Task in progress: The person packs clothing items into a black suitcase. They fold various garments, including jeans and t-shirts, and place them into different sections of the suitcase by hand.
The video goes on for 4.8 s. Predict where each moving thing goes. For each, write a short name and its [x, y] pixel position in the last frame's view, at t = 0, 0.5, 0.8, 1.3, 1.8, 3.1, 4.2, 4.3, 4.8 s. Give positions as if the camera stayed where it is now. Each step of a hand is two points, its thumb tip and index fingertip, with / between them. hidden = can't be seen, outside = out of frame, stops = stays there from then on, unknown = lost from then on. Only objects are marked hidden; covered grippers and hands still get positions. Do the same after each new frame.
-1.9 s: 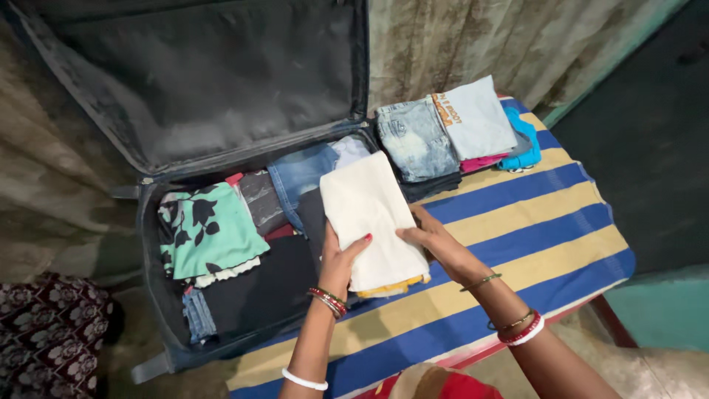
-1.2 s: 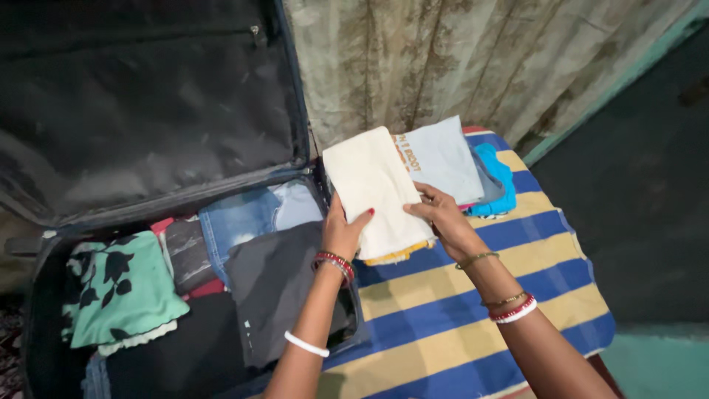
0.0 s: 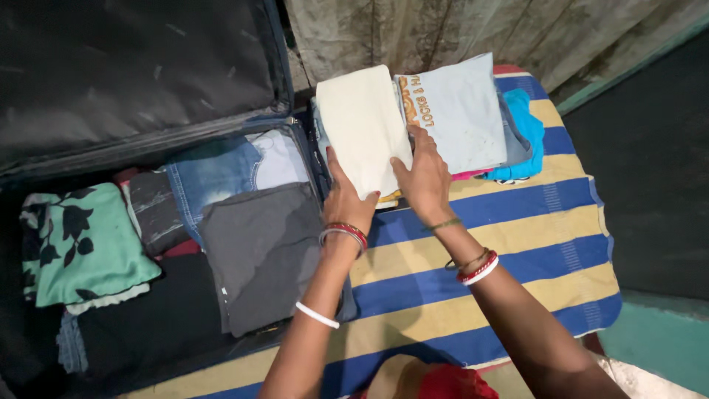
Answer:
dark gray polo shirt with white lettering: [269, 255] [269, 255] [269, 255] [269, 255] [269, 255] [269, 255] [284, 252] [279, 253] [271, 255]
left hand: [378, 196]/[322, 147] [373, 188]/[339, 107] [374, 188]/[342, 111] [373, 190]/[344, 115] [374, 188]/[347, 116] [293, 314]/[275, 272] [244, 289]/[235, 261] [240, 291]/[231, 263] [225, 289]/[215, 267]
right hand: [395, 161]/[413, 128] [354, 139]/[353, 98] [355, 144]/[354, 103] [357, 146]/[356, 106] [358, 150]/[357, 110] [277, 313]/[269, 268] [203, 306]/[202, 266] [202, 307]/[203, 265] [222, 288]/[226, 253]

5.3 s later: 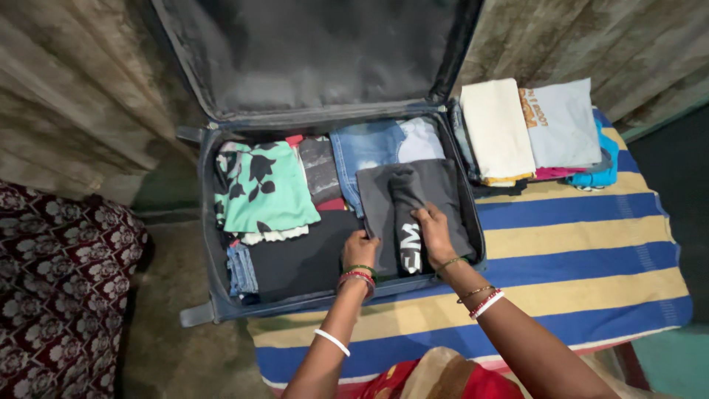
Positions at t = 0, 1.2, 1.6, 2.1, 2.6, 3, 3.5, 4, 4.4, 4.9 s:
dark gray polo shirt with white lettering: [412, 211] [408, 202] [411, 208] [382, 187] [331, 163] [331, 198] [328, 199] [326, 205] stops
left hand: [375, 238]/[365, 232] [379, 234]/[364, 214] [380, 228]/[365, 211] [370, 225]/[365, 212] [231, 184]/[229, 155] [237, 209]/[235, 189] [241, 227]/[222, 202] [250, 222]/[227, 211] [240, 221]/[215, 183] [326, 230]/[314, 195]
right hand: [416, 212]/[411, 209] [390, 211]/[406, 195] [409, 201]/[411, 206] [401, 170]/[384, 167] [410, 130]/[390, 129] [421, 174]/[414, 171] [419, 177]/[422, 170] [381, 190]/[404, 159] [341, 227]/[378, 174] [335, 235]/[376, 181]

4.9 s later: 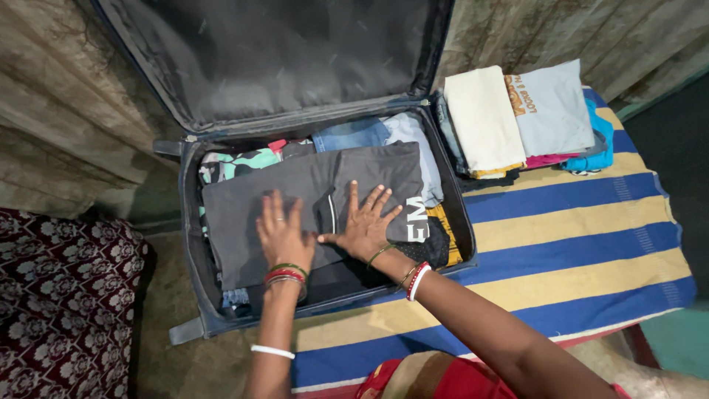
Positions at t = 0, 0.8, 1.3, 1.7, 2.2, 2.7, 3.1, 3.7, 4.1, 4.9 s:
dark gray polo shirt with white lettering: [314, 208] [309, 208] [311, 203] [321, 207] [347, 201] [350, 199] [344, 201] [318, 191] [305, 198] [308, 208]
left hand: [309, 234]/[295, 199] [338, 231]/[323, 207] [337, 240]/[331, 207] [313, 225]/[296, 195] [260, 196]/[235, 167] [241, 211]/[222, 199] [243, 224]/[214, 214] [206, 178]/[197, 155] [176, 181]/[171, 161] [187, 221]/[168, 213]
right hand: [319, 239]/[359, 181] [369, 201]/[377, 196] [394, 188]/[397, 185] [408, 178]/[407, 168] [473, 167]/[473, 152] [475, 172]/[473, 162] [469, 171]/[467, 160] [443, 151]/[443, 130] [442, 179]/[433, 170] [423, 160]/[435, 135]

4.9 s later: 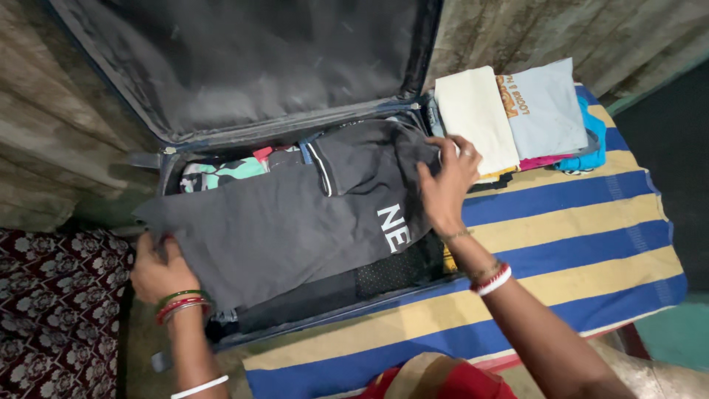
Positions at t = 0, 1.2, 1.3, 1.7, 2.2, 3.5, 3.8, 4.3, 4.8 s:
dark gray polo shirt with white lettering: [299, 222] [299, 224] [297, 227] [311, 219] [307, 213] [301, 217] [285, 216] [276, 217] [277, 219]
left hand: [172, 238]/[150, 231] [178, 242]/[163, 240] [177, 241]/[157, 238] [265, 226]/[248, 210] [375, 191]/[351, 173] [416, 195]/[397, 167] [370, 188]/[377, 184] [345, 216]/[339, 196] [336, 219]/[327, 194]
right hand: [418, 169]/[430, 142] [394, 220]/[379, 209] [402, 221]/[387, 213] [449, 207]/[422, 175] [430, 180]/[448, 139] [446, 174]/[456, 158] [387, 192]/[394, 171] [374, 200]/[373, 176] [374, 210]/[376, 180]

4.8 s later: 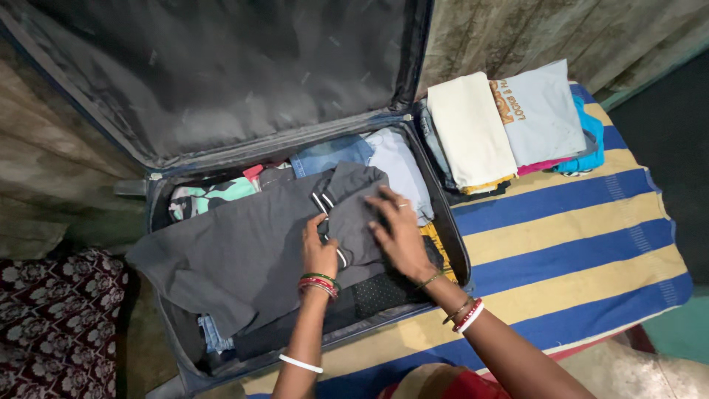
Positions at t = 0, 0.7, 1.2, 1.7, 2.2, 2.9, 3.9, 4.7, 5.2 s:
dark gray polo shirt with white lettering: [271, 244] [273, 247] [293, 243] [297, 251] [299, 250] [304, 248] [305, 255] [297, 246] [293, 265]
left hand: [333, 238]/[322, 213] [382, 239]/[356, 208] [417, 221]/[381, 195] [355, 210]/[359, 205] [320, 230]/[324, 228] [322, 240]/[319, 233] [359, 231]/[322, 219] [288, 243]/[278, 242] [288, 272]/[249, 273]
right hand: [371, 229]/[372, 198] [371, 228]/[390, 202] [402, 213]/[411, 178] [362, 240]/[363, 205] [362, 265]/[359, 246] [380, 264]/[378, 260] [351, 245]/[373, 208] [290, 303]/[299, 255] [313, 292]/[309, 268]

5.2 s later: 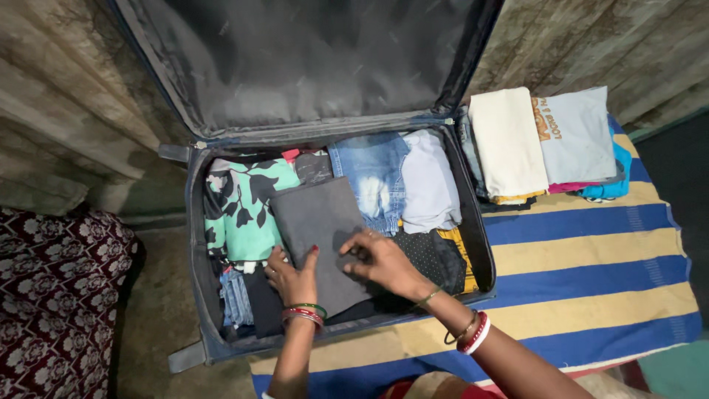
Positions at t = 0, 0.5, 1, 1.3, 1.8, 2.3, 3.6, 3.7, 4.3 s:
dark gray polo shirt with white lettering: [325, 244] [325, 241] [324, 242] [322, 243] [340, 229] [388, 216] [406, 255] [401, 256] [395, 257]
left hand: [316, 252]/[277, 247] [305, 241]/[286, 245] [305, 240]/[285, 240] [309, 241]/[293, 239] [348, 242]/[318, 230] [406, 261]/[376, 215] [387, 256]/[376, 226] [385, 253]/[369, 226] [386, 258]/[363, 226]
right hand: [346, 271]/[344, 248] [372, 297]/[360, 289] [352, 305]/[345, 294] [329, 253]/[321, 235] [346, 235]/[356, 216] [398, 226]/[398, 207] [445, 255]/[424, 223] [432, 249]/[424, 227] [443, 266]/[423, 261]

